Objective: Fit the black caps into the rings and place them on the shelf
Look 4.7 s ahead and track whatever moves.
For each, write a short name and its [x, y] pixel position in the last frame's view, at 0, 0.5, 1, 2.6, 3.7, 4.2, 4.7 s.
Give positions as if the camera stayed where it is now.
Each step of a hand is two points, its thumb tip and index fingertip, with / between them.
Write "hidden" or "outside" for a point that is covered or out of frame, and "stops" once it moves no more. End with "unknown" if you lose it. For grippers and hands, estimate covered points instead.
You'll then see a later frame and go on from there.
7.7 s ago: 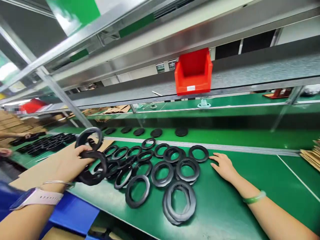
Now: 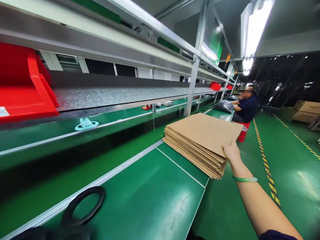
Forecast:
brown cardboard sheet: [205, 131] [189, 130] stops

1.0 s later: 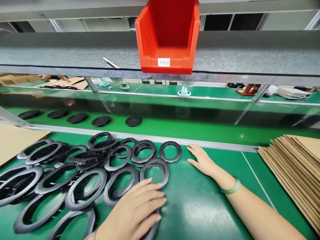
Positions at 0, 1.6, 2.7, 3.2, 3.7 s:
left hand: [156, 215]/[166, 203] [165, 211]/[173, 201] unknown

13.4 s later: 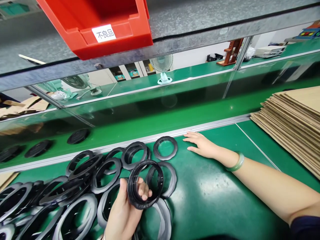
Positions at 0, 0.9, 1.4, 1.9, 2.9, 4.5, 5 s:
black plastic ring: [146, 184] [148, 176] [147, 180] [165, 231] hidden hidden hidden
left hand: [127, 178]/[142, 178] [131, 177]/[140, 171] [132, 180]/[132, 190] [151, 213]/[161, 226] unknown

